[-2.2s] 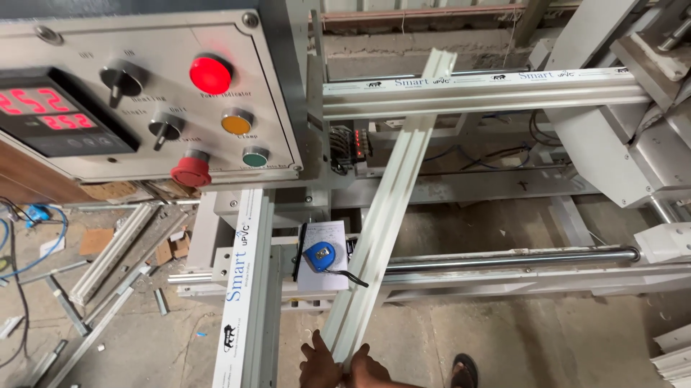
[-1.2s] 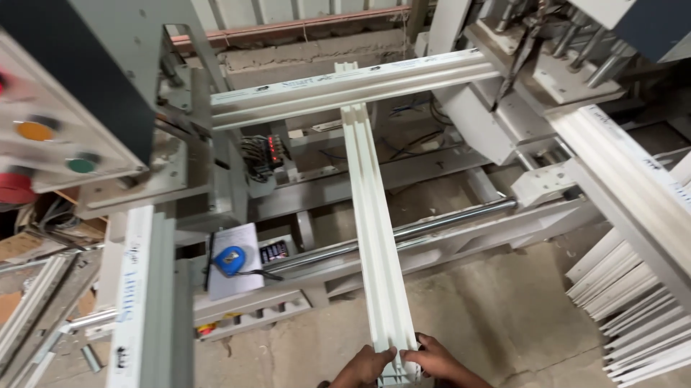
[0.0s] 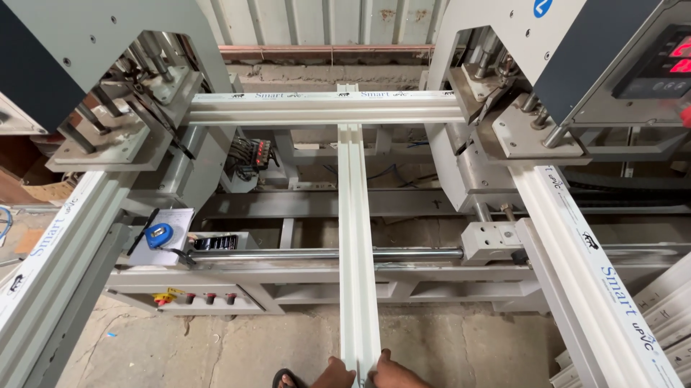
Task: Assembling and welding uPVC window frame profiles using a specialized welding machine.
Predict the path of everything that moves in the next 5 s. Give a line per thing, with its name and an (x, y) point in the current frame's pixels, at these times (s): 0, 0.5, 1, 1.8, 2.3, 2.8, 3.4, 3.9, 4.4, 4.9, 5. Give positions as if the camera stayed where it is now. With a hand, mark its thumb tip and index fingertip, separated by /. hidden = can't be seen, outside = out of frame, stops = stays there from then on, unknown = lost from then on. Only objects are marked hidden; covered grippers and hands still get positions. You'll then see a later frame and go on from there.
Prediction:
plain white uPVC profile: (355, 232) (347, 234) (340, 237) (283, 209) (288, 206) (278, 203) (261, 210) (262, 213) stops

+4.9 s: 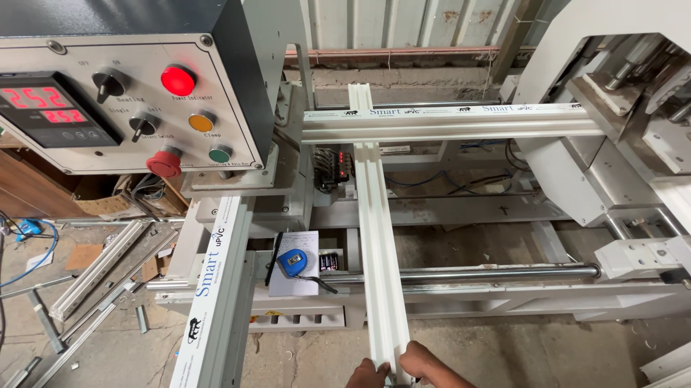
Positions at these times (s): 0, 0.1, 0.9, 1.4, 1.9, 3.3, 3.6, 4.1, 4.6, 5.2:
plain white uPVC profile: (377, 232) (376, 233) (376, 231) (373, 231) (375, 234) (422, 208) (427, 208) (427, 210) (432, 211) (436, 204)
left hand: (387, 364)/(370, 370) (386, 364)/(370, 369) (383, 361)/(368, 366) (380, 361)/(364, 362) (381, 362)/(368, 369) (442, 331)/(426, 337) (438, 332)/(423, 341) (438, 333)/(420, 337) (447, 332)/(431, 338) (452, 327)/(421, 304)
right hand: (405, 359)/(404, 361) (405, 360)/(404, 361) (405, 361)/(403, 358) (398, 361)/(401, 355) (399, 362)/(404, 359) (464, 324)/(465, 327) (458, 331)/(458, 330) (458, 332)/(459, 335) (470, 330)/(465, 330) (471, 331)/(477, 283)

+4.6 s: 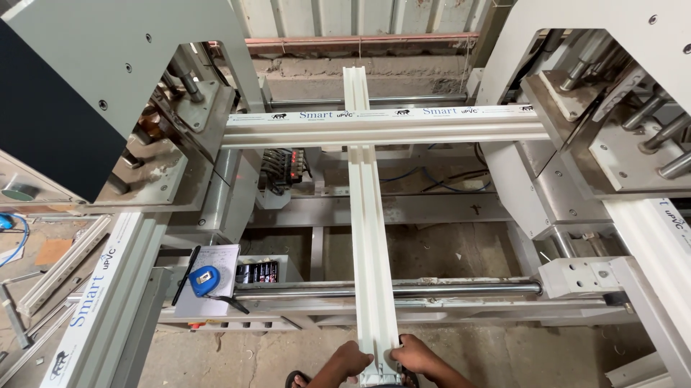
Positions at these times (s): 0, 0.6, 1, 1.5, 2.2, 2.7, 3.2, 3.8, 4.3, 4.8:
left hand: (372, 356)/(359, 361) (375, 352)/(349, 325) (377, 368)/(353, 310) (384, 373)/(354, 311) stops
right hand: (393, 356)/(392, 354) (387, 361)/(401, 306) (375, 374)/(399, 309) (383, 375)/(400, 309) stops

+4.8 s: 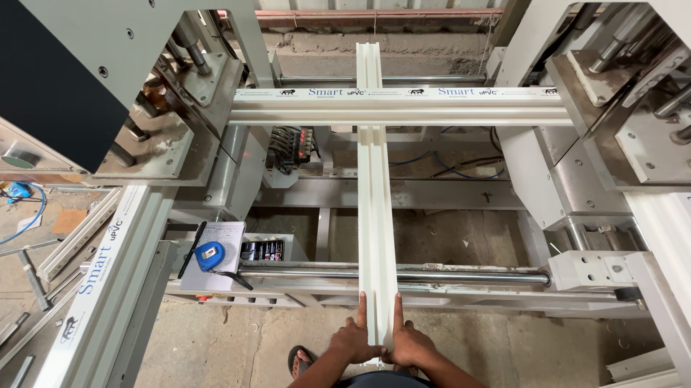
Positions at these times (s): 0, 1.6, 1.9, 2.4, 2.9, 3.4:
plain white uPVC profile: (376, 204) hidden hidden (385, 185) (379, 190) (372, 187)
blue tape measure: (209, 255) (209, 255) (209, 255) (213, 248) (297, 300) (406, 365)
left hand: (385, 354)/(358, 295) (205, 215)/(190, 198) (200, 226)/(184, 223) (210, 257)/(211, 238) (301, 317)/(288, 269) (392, 348)/(370, 324)

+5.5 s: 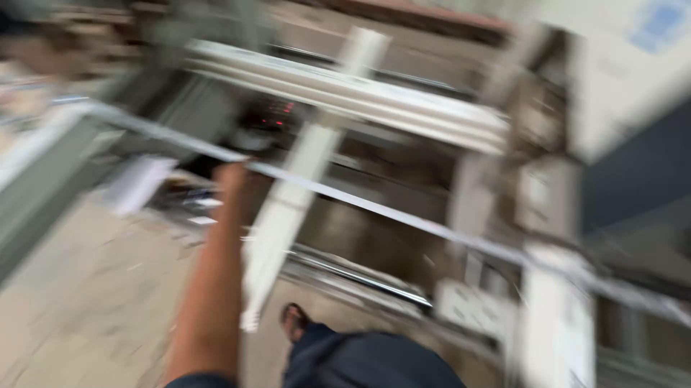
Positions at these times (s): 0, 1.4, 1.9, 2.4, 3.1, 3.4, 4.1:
plain white uPVC profile: (299, 183) (299, 183) (299, 183) (299, 183) (309, 169) stops
blue tape measure: hidden (657, 341) (471, 347) (323, 304) (253, 281) (254, 268) (249, 271)
left hand: (249, 164)/(256, 169) (242, 172)/(252, 167) (297, 245)/(315, 246) (313, 291)/(319, 303) (251, 284)/(258, 292) (247, 296)/(247, 284) (238, 294)/(240, 274)

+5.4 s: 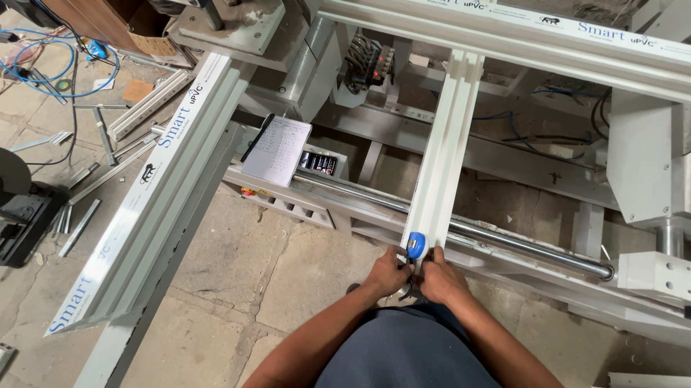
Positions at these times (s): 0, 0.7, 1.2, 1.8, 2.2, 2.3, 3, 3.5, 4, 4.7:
plain white uPVC profile: (450, 129) (448, 136) (447, 134) (448, 147) (447, 141) (447, 140) (447, 143) (447, 142) (439, 135) (439, 135)
left hand: (411, 268)/(401, 253) (410, 266)/(402, 259) (410, 265)/(402, 258) (413, 270)/(405, 263) (412, 268)/(405, 262) (412, 268)/(406, 263) (410, 265)/(406, 263) (411, 248)/(407, 254) (401, 80)/(402, 92) (375, 21)/(386, 15)
right hand: (415, 281)/(427, 276) (419, 282)/(427, 269) (419, 280)/(428, 269) (417, 262)/(431, 275) (419, 266)/(433, 275) (419, 267)/(434, 276) (421, 269)/(433, 275) (434, 265)/(442, 266) (547, 113)/(579, 88) (585, 58)/(615, 45)

